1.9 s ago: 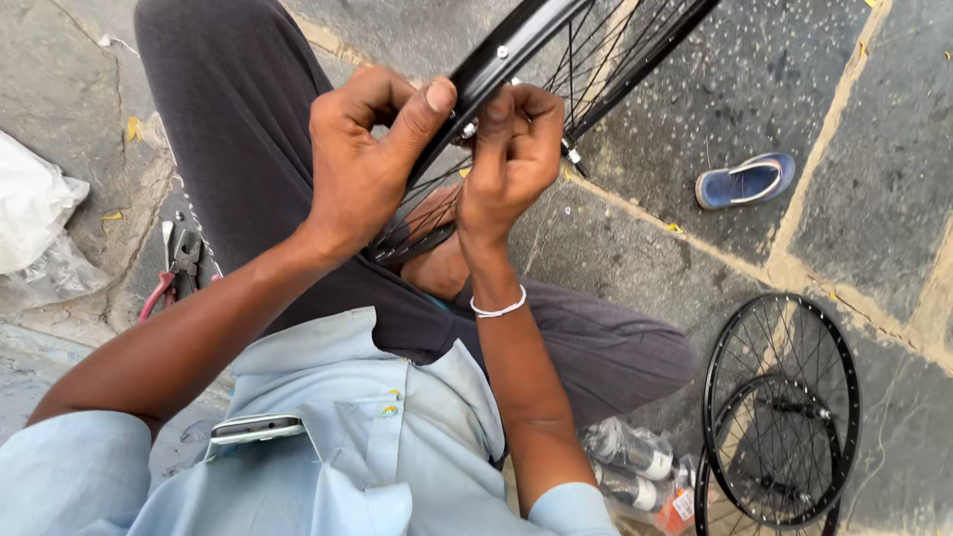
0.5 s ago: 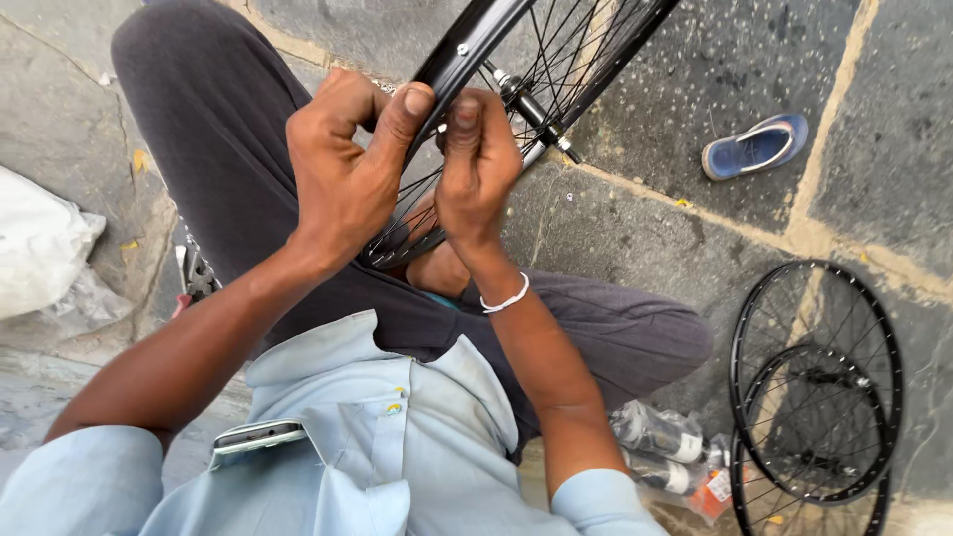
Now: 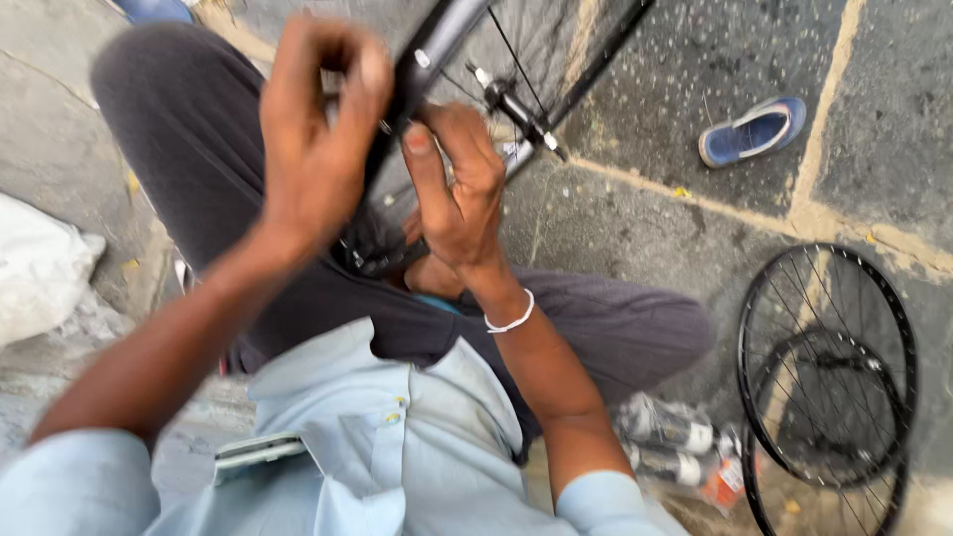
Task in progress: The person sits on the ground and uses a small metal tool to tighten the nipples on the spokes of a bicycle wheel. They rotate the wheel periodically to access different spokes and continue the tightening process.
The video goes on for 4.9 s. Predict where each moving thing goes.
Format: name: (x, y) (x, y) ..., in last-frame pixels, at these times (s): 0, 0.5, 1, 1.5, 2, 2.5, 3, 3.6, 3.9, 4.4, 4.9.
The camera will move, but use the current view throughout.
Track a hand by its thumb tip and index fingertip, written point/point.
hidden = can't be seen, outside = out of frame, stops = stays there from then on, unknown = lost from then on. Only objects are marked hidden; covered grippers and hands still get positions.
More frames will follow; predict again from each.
black spoked bicycle wheel: (514, 107) (512, 98) (513, 97) (516, 96) (513, 102) (483, 108) (491, 105) (486, 106) (488, 108) (489, 99) (510, 119)
small metal spoke wrench: (432, 124) (431, 109) (426, 102) (421, 96) (434, 116) (462, 103) (431, 128) (448, 114) (444, 114) (437, 115) (448, 144)
left hand: (400, 58)/(384, 111) (362, 125)/(366, 87) (393, 84)/(377, 107) (384, 73)/(374, 127) (397, 89)/(392, 129) (391, 25)/(348, 87) (390, 101)/(394, 77) (403, 92)/(382, 122) (410, 95)/(389, 134) (383, 88)/(396, 140) (415, 95)/(403, 156)
right hand: (420, 129)/(419, 119) (421, 125)/(445, 102) (435, 99)/(429, 87) (425, 105)/(433, 84) (422, 112)/(414, 89) (455, 124)/(477, 96) (417, 157)/(441, 126) (420, 143)/(469, 97) (416, 133)/(467, 92) (451, 111)/(466, 94) (447, 128)/(459, 95)

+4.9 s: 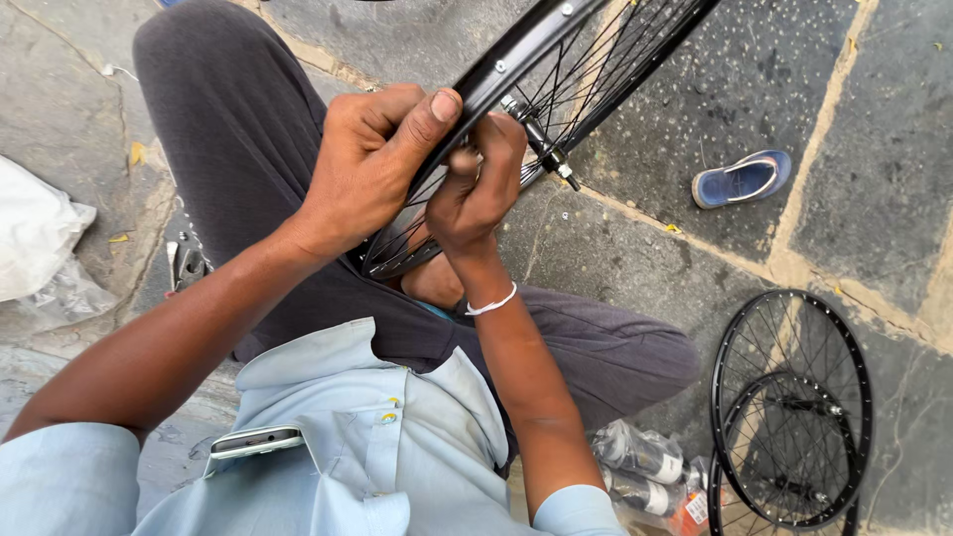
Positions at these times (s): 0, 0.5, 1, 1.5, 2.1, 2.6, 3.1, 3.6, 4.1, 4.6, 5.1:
black spoked bicycle wheel: (536, 134) (533, 124) (504, 114) (508, 107) (513, 112) (517, 121) (505, 120) (516, 112) (485, 108) (504, 109) (510, 115)
small metal spoke wrench: (471, 152) (470, 146) (469, 139) (493, 108) hidden hidden (448, 119) (463, 160) hidden hidden hidden
left hand: (452, 102)/(429, 160) (433, 91)/(407, 129) (416, 126)/(418, 116) (448, 68)/(407, 112) (425, 97)/(404, 134) (420, 104)/(401, 128) (446, 53)/(408, 88) (400, 157)/(405, 130) (434, 136)/(425, 130) (436, 129)/(407, 150) (430, 132)/(402, 146)
right hand: (472, 137)/(485, 106) (476, 109)/(447, 102) (435, 156)/(484, 110) (487, 122)/(515, 92) (480, 103)/(493, 90) (447, 141)/(485, 98) (438, 128)/(457, 95) (459, 174)/(479, 142) (446, 185)/(497, 134) (496, 134)/(506, 122) (454, 157)/(479, 129)

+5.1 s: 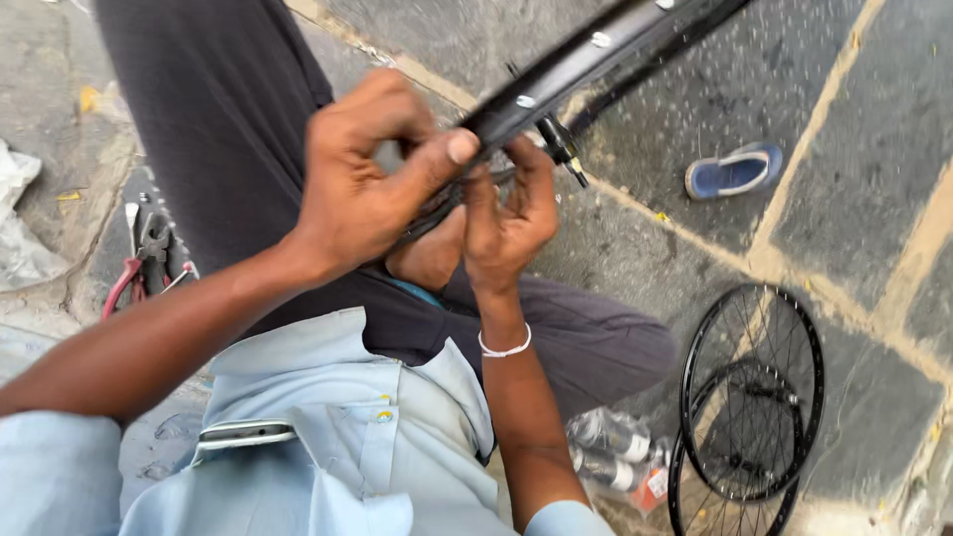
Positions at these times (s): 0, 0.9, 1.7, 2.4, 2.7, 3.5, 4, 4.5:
left hand: (469, 145)/(432, 152) (441, 145)/(437, 143) (464, 145)/(436, 158) (464, 153)/(441, 156) (470, 142)/(446, 149) (482, 98)/(426, 124) (476, 109)/(441, 140) (446, 133)/(414, 128)
right hand: (478, 161)/(505, 132) (530, 125)/(524, 122) (455, 176)/(451, 120) (480, 176)/(517, 148) (452, 192)/(509, 134) (466, 165)/(470, 150) (485, 146)/(528, 114) (454, 177)/(470, 143)

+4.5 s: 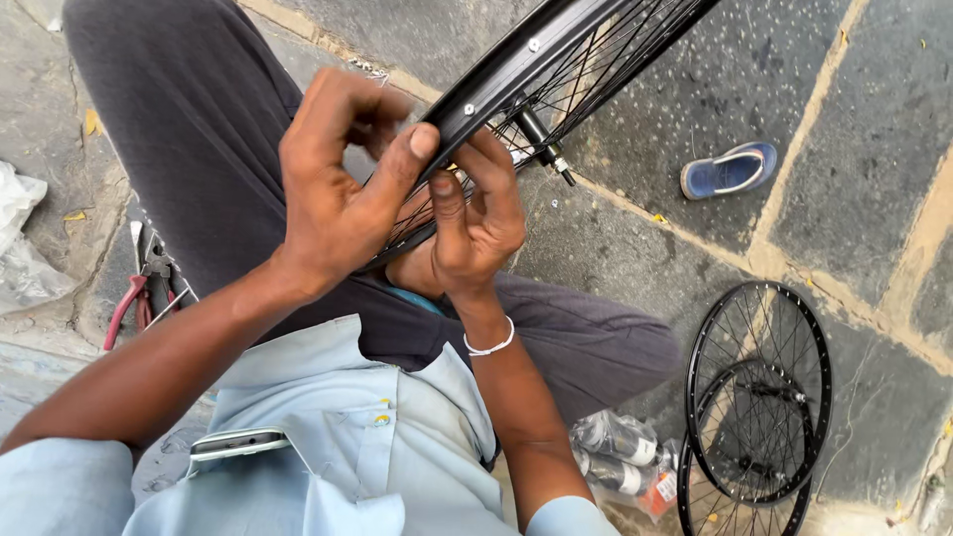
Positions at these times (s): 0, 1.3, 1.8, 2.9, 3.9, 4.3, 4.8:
black spoked bicycle wheel: (530, 128) (516, 126) (529, 122) (522, 132) (516, 118) (495, 118) (506, 131)
small metal spoke wrench: (454, 170) (468, 141) (460, 153) hidden hidden hidden hidden
left hand: (425, 133)/(397, 131) (469, 69)/(420, 111) (439, 131)/(426, 138) (404, 185)/(409, 151) (436, 169)/(421, 170) (428, 172)/(432, 141) (462, 167)/(425, 192)
right hand: (440, 179)/(455, 147) (463, 167)/(484, 147) (461, 163)/(461, 137) (467, 187)/(483, 152) (486, 177)/(528, 153) (476, 198)/(513, 158) (489, 192)/(519, 161)

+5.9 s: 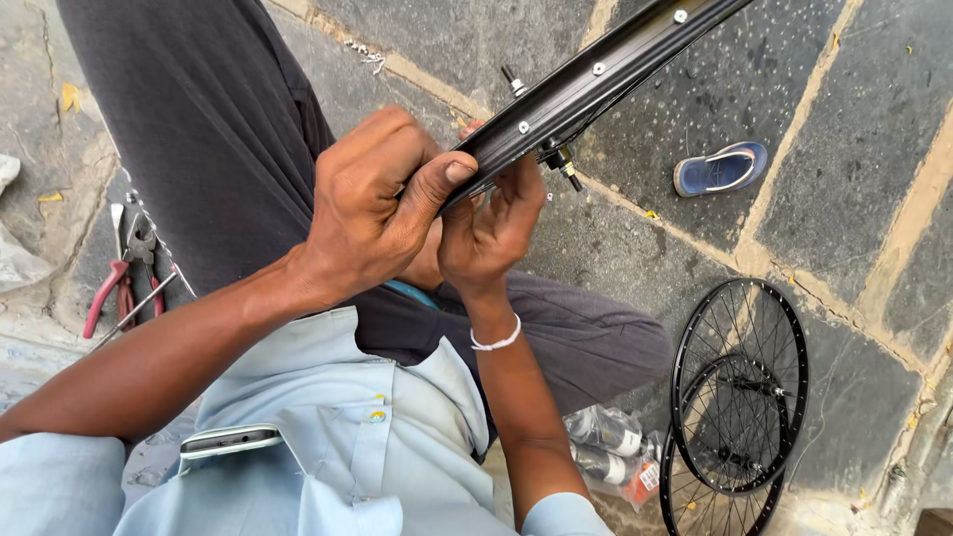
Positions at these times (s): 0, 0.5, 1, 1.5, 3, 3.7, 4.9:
black spoked bicycle wheel: (542, 130) (546, 135) (578, 124) (559, 124) (526, 129) (556, 126) (605, 149)
small metal spoke wrench: hidden hidden (486, 170) (465, 168) hidden (501, 201) (599, 147)
left hand: (470, 166)/(437, 170) (471, 162)/(458, 179) (472, 149)/(441, 141) (456, 142)/(434, 156) (476, 184)/(433, 195) (437, 218)/(410, 222) (460, 282)/(456, 220)
right hand: (458, 189)/(512, 144) (473, 184)/(473, 138) (478, 183)/(496, 155) (440, 199)/(500, 139) (535, 164)/(563, 137) (490, 206)/(512, 177) (607, 167)/(595, 153)

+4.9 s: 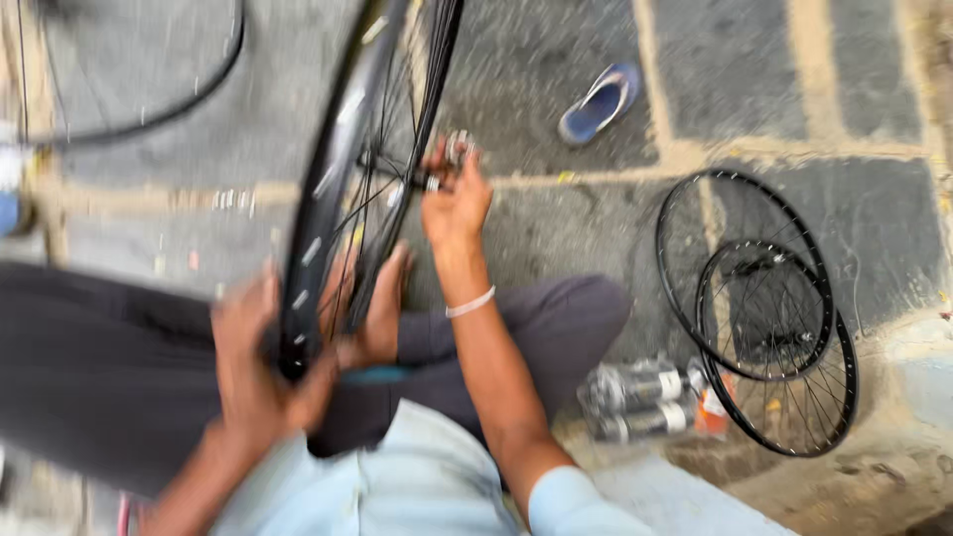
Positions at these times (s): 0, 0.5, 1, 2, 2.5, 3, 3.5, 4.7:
black spoked bicycle wheel: (384, 164) (335, 172) (332, 168) (309, 165) (297, 178) (306, 169) (310, 170) (306, 181)
small metal spoke wrench: (460, 149) (477, 156) (365, 216) (332, 217) (311, 218) hidden hidden (346, 225)
left hand: (330, 340)/(275, 294) (317, 252)/(269, 232) (317, 266)/(270, 243) (308, 247)/(243, 191) (292, 246)/(248, 185) (291, 289)/(229, 213) (299, 263)/(249, 210) (295, 253)/(250, 196)
right hand: (477, 161)/(459, 156) (481, 178)/(470, 167) (348, 226)/(368, 182) (328, 206)/(324, 192) (286, 248)/(313, 160) (340, 186)/(349, 166) (320, 256)/(295, 168) (284, 213)/(331, 175)

